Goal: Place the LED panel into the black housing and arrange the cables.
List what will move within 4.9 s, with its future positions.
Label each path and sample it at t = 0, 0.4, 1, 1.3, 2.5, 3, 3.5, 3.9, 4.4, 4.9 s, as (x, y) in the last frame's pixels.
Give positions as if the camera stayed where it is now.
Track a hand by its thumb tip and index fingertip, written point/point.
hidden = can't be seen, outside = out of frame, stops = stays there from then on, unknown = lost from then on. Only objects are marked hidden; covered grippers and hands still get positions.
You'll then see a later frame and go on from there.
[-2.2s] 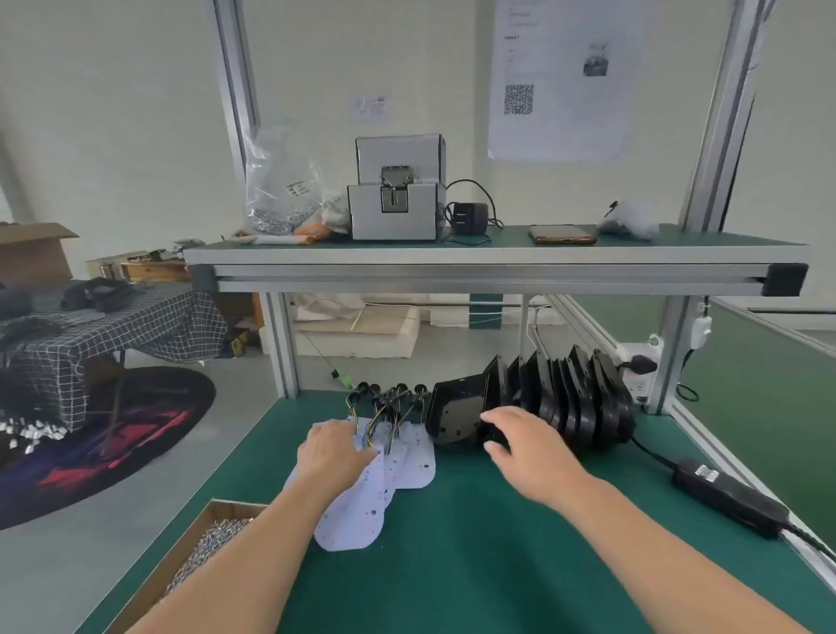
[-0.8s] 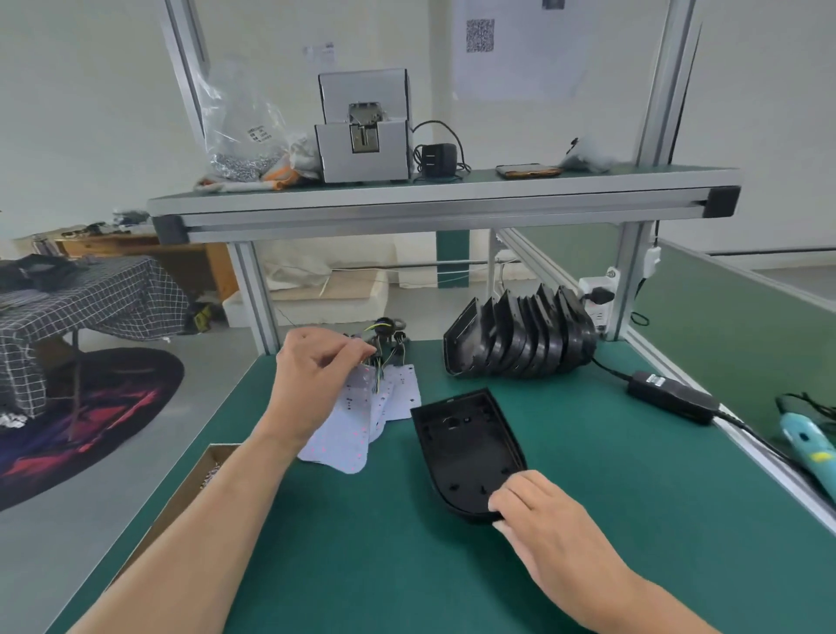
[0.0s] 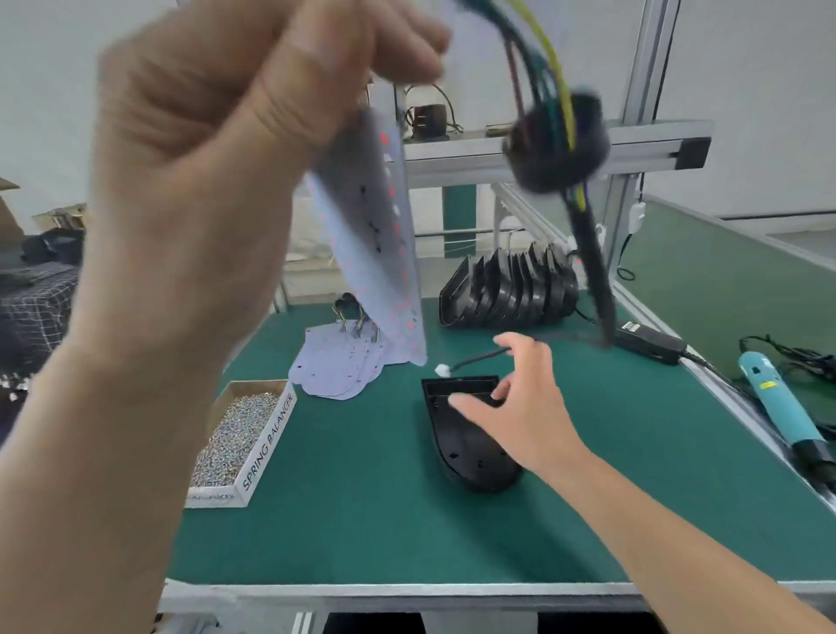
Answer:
black plastic housing: (470, 435) (470, 435) (470, 435) (470, 435) (477, 367) (514, 330) (502, 303) (482, 310) (460, 317) (464, 330)
white LED panel with cable: (340, 346) (341, 342) (373, 407) (380, 415) (484, 427) (506, 401) (504, 374) (467, 366) (447, 369) (434, 391)
right hand: (457, 396)/(490, 339) (563, 292)/(573, 290) (538, 285)/(534, 273) (516, 281)/(510, 276) (497, 265)/(501, 262) (502, 202)/(504, 194) (541, 300)/(512, 252) (550, 355)/(527, 356) (507, 251)/(481, 224) (461, 292)/(456, 291)

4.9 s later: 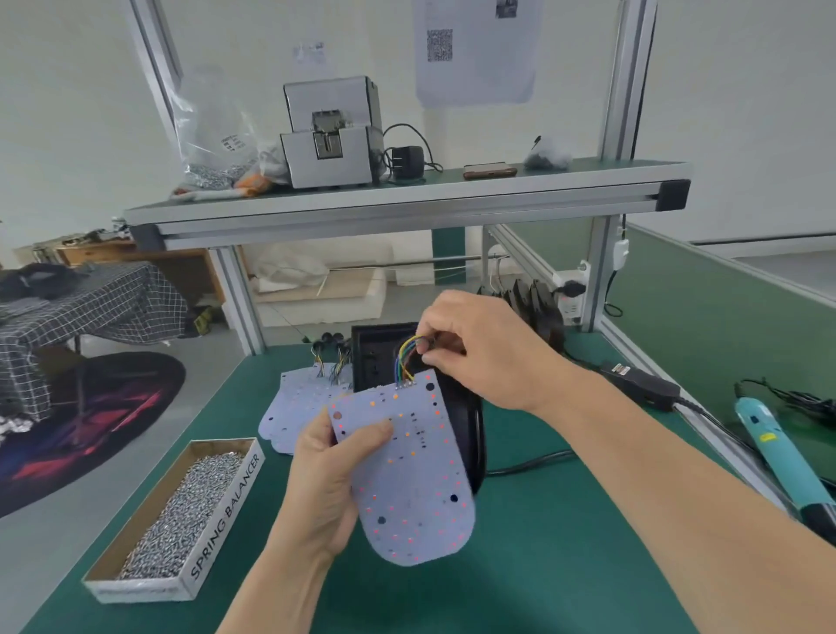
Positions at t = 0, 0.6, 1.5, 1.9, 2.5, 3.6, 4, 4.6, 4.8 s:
black plastic housing: (438, 392) (432, 400) (458, 428) (450, 429) (460, 435) (447, 461) (437, 463) (416, 447) (413, 440)
white LED panel with cable: (404, 468) (427, 483) (443, 487) (447, 491) (450, 493) (449, 466) (438, 467) (420, 447) (415, 442)
left hand: (392, 431)/(389, 408) (424, 448)/(421, 439) (441, 471)/(454, 464) (446, 469)/(452, 463) (451, 473)/(457, 467) (432, 407)/(425, 388) (388, 385)/(400, 396) (386, 389)/(384, 387) (402, 409)/(381, 379)
right hand: (434, 352)/(427, 352) (442, 362)/(435, 328) (464, 395)/(444, 383) (452, 388)/(443, 376) (455, 405)/(413, 380) (464, 389)/(473, 401) (455, 386)/(459, 390) (457, 441)/(442, 385) (451, 449)/(445, 419)

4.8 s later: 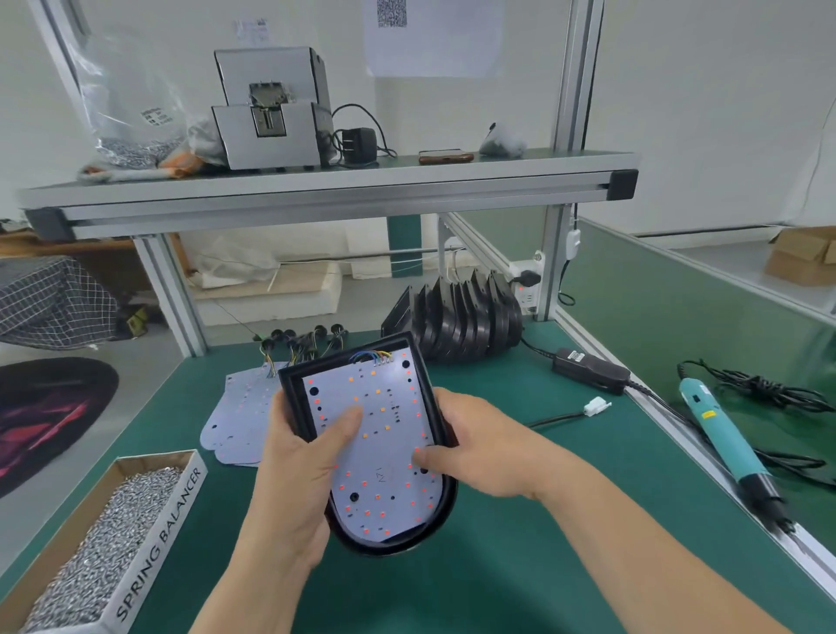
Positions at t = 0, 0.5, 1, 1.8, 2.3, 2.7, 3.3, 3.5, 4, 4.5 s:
black plastic housing: (372, 442) (360, 448) (395, 482) (387, 488) (414, 483) (413, 491) (390, 493) (386, 504) (377, 540) (395, 509)
white LED panel with cable: (375, 444) (362, 451) (395, 484) (384, 488) (414, 483) (417, 486) (403, 499) hidden hidden hidden
left hand: (360, 409)/(336, 378) (352, 409)/(327, 377) (381, 439)/(372, 399) (368, 418)/(365, 395) (406, 417)/(391, 387) (403, 424)/(403, 399) (367, 454)/(367, 438) (361, 445)/(374, 406) (437, 419)/(441, 352) (396, 407)/(393, 435)
right hand: (414, 449)/(406, 417) (406, 442)/(396, 420) (392, 459)/(383, 474) (415, 408)/(412, 401) (455, 385)/(425, 365) (447, 411)/(443, 412) (460, 401)/(466, 422) (450, 404)/(459, 436) (415, 410)/(413, 425) (422, 383)/(441, 409)

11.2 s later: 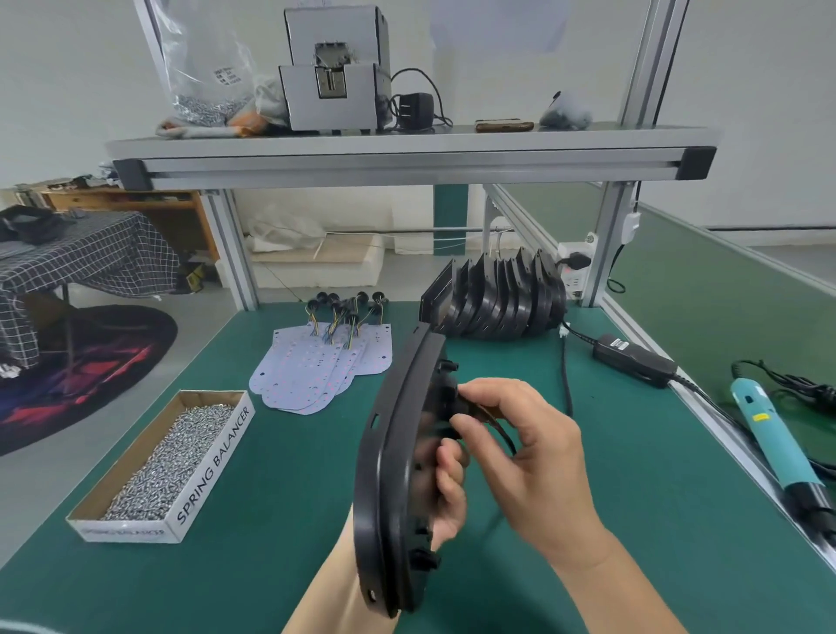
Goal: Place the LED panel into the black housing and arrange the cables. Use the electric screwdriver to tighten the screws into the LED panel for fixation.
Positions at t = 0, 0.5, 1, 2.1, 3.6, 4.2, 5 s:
black plastic housing: hidden (466, 463) (452, 486) (445, 465) (452, 462) stops
white LED panel with cable: hidden (467, 446) (439, 470) (440, 461) (450, 457) (461, 463) (461, 463)
teal electric screwdriver: (780, 447) (780, 447) (780, 447) (780, 447) (780, 447) (780, 447) (723, 383)

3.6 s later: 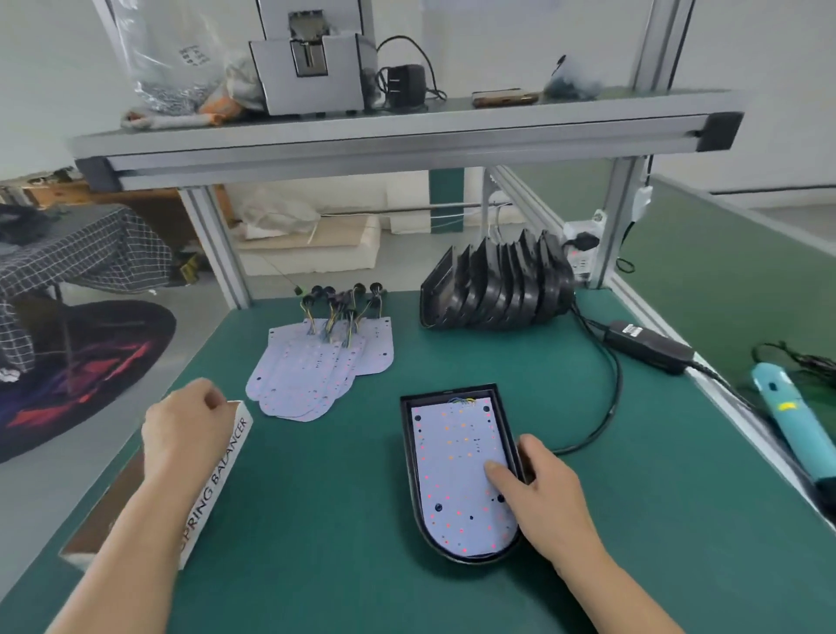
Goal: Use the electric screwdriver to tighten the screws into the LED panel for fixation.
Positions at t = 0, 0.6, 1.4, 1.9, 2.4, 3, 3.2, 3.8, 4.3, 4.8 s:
teal electric screwdriver: (797, 425) (797, 425) (757, 384) (612, 356) (604, 363) (602, 351) (604, 340) (565, 330) (554, 327) (536, 327)
left hand: (210, 411)/(225, 412) (468, 449)/(482, 449) (476, 443)/(481, 439) (470, 437)/(479, 432) (471, 435)/(478, 430) (413, 408)/(405, 385) (447, 441)/(416, 393) (454, 437)/(471, 418) stops
right hand: (489, 463)/(517, 479) (566, 427)/(579, 402) (723, 366)/(710, 345) (591, 314)/(599, 335) (585, 323)/(591, 343) (581, 313)/(582, 330) (578, 303)/(585, 322) (530, 305)/(532, 333) (519, 306)/(525, 334) (503, 308)/(516, 341)

